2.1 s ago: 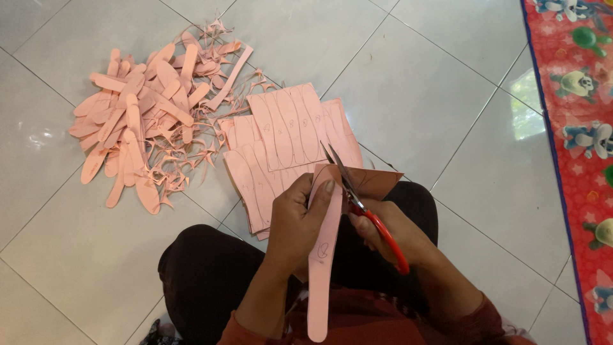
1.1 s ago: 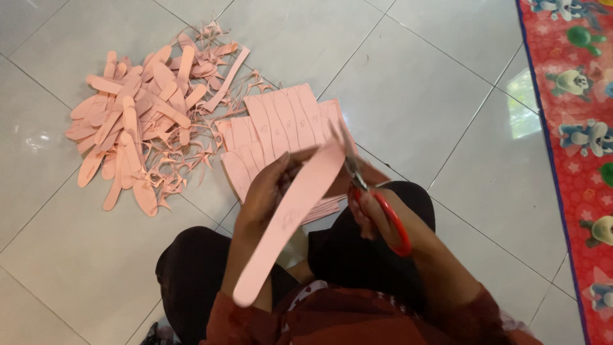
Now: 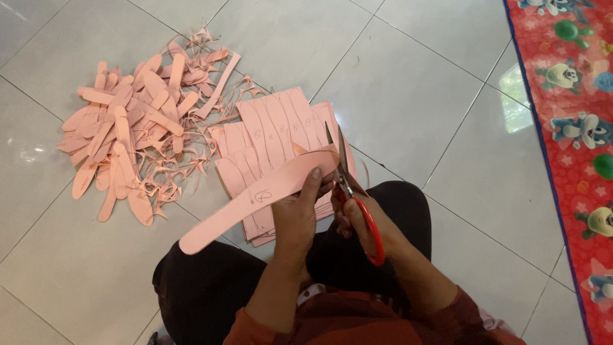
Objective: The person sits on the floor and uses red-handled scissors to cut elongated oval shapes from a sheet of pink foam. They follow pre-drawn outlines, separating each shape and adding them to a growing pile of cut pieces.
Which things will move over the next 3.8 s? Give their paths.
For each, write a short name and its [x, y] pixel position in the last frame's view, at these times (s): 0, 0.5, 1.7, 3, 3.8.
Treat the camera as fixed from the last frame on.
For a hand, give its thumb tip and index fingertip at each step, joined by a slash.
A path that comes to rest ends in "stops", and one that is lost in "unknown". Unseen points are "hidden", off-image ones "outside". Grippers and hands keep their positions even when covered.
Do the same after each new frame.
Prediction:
red-handled scissors: [352, 197] [353, 203] [356, 209] [354, 206] [326, 154]
elongated pink foam cutout: [262, 196] [242, 175] [247, 150] [267, 136] [289, 141]
pink foam sheet with two drawn outlines: [353, 184] hidden hidden [327, 207] [343, 212]
left hand: [316, 170]/[321, 164] [307, 171]/[312, 169] [314, 173]/[314, 172] [320, 170]/[310, 166] [322, 181]/[312, 164]
right hand: [342, 191]/[332, 203] [346, 208]/[350, 225] [347, 213]/[360, 230] [345, 205]/[360, 232] [321, 170]/[331, 170]

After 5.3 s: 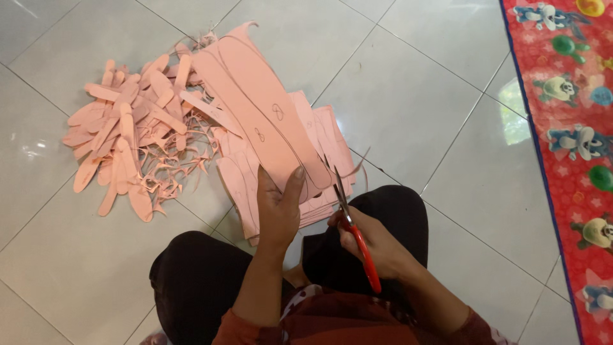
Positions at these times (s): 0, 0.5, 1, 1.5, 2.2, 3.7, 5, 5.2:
red-handled scissors: [350, 223] [353, 231] [353, 229] [352, 226] [352, 218] [355, 207] [362, 200] [362, 198]
pink foam sheet with two drawn outlines: [263, 115] [265, 112] [262, 112] [259, 112] [269, 115] [314, 197] [320, 206] [320, 208]
left hand: [300, 170]/[288, 149] [303, 177]/[292, 158] [303, 178]/[293, 158] [301, 177]/[288, 156] [310, 182]/[302, 166] [314, 186]/[309, 161] unknown
right hand: [337, 231]/[334, 228] [345, 245]/[341, 234] [346, 236]/[351, 247] [344, 234]/[355, 247] [342, 225]/[353, 236] [343, 214]/[343, 216] [352, 201]/[344, 209] [355, 199]/[351, 216]

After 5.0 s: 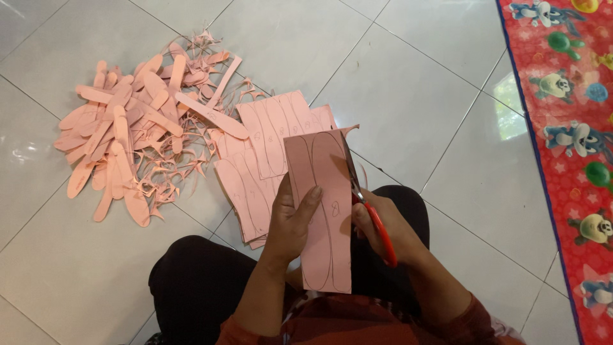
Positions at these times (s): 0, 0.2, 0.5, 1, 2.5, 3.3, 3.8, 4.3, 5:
red-handled scissors: [363, 201] [363, 199] [365, 199] [368, 197] [346, 175] [345, 175] [347, 173] [351, 166] [365, 153]
pink foam sheet with two drawn outlines: [321, 209] [322, 211] [321, 212] [322, 218] [294, 189] [293, 191] [297, 188] [296, 180] [307, 167]
right hand: [354, 203]/[345, 210] [356, 201]/[352, 217] [356, 203]/[355, 218] [360, 202]/[348, 198] [346, 168]/[330, 193] [344, 172]/[330, 197] [343, 170]/[333, 193] [343, 164]/[335, 185] [355, 152]/[345, 175]

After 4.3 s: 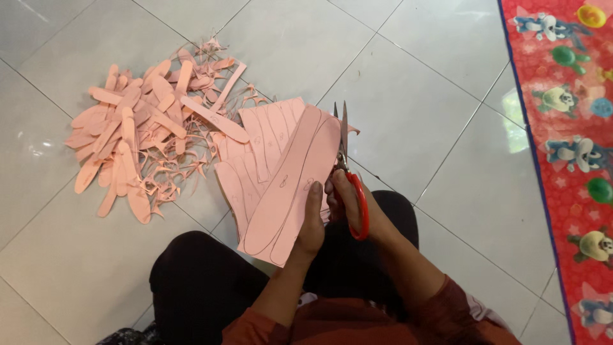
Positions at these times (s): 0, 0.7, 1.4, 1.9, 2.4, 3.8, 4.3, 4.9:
red-handled scissors: [346, 172] [360, 160] [387, 140] [412, 136] [365, 153] [340, 181] [340, 178] [338, 154]
pink foam sheet with two drawn outlines: [291, 185] [302, 172] [327, 151] [347, 137] [307, 165] [280, 198] [278, 199] [267, 164]
left hand: [315, 183]/[335, 178] [326, 163]/[343, 173] [353, 135]/[372, 153] [377, 118]/[387, 136] [342, 145]/[358, 162] [308, 181]/[326, 179] [310, 181]/[331, 186] [303, 140]/[317, 144]
right hand: [338, 170]/[330, 191] [349, 159]/[340, 181] [376, 139]/[364, 168] [397, 131]/[388, 158] [363, 152]/[354, 177] [335, 186]/[333, 205] [337, 177]/[326, 196] [333, 151]/[323, 175]

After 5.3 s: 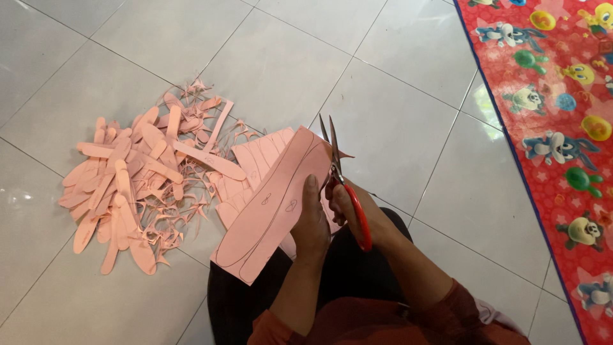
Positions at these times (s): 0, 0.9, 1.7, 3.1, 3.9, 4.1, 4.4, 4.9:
red-handled scissors: [343, 185] [344, 204] [352, 208] [365, 220] [370, 226] [370, 223] [366, 222] [374, 226]
pink foam sheet with two drawn outlines: [275, 203] [255, 205] [255, 192] [266, 149] [274, 143] [283, 131] [295, 123] [302, 122]
left hand: [310, 177]/[319, 172] [315, 182]/[315, 171] [318, 183]/[317, 175] [329, 180]/[315, 169] [328, 187]/[312, 169] [318, 180]/[298, 162] [320, 183]/[304, 160] [327, 188]/[311, 164]
right hand: [338, 179]/[330, 199] [337, 217]/[334, 221] [344, 214]/[345, 222] [359, 229]/[363, 237] [362, 228]/[386, 248] [363, 226]/[382, 248] [363, 230]/[365, 243] [368, 232]/[373, 248]

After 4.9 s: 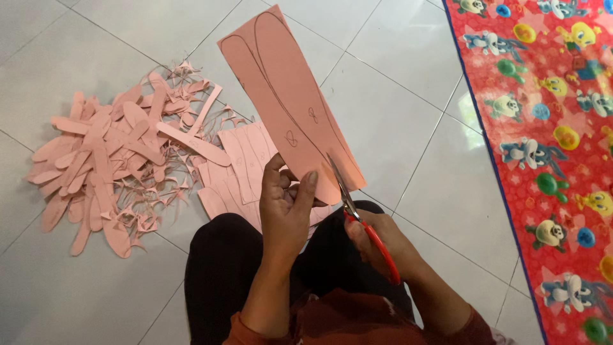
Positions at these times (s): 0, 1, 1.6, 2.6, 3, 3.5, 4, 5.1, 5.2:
pink foam sheet with two drawn outlines: [291, 107] [320, 116] [317, 117] [314, 134] [318, 143] [329, 152] [325, 148] [335, 169] [333, 168]
left hand: [312, 174]/[298, 150] [326, 182]/[312, 154] [322, 179]/[312, 150] [313, 168]/[307, 152] [313, 171]/[305, 155] [323, 180]/[321, 164] [320, 178]/[317, 162] [327, 184]/[317, 162] [327, 181]/[316, 160]
right hand: [350, 222]/[354, 238] [352, 219]/[353, 234] [352, 217]/[367, 237] [344, 217]/[363, 239] [353, 220]/[349, 240] [350, 218]/[353, 238] [345, 215]/[355, 240] [348, 227]/[339, 219] [343, 229]/[338, 221]

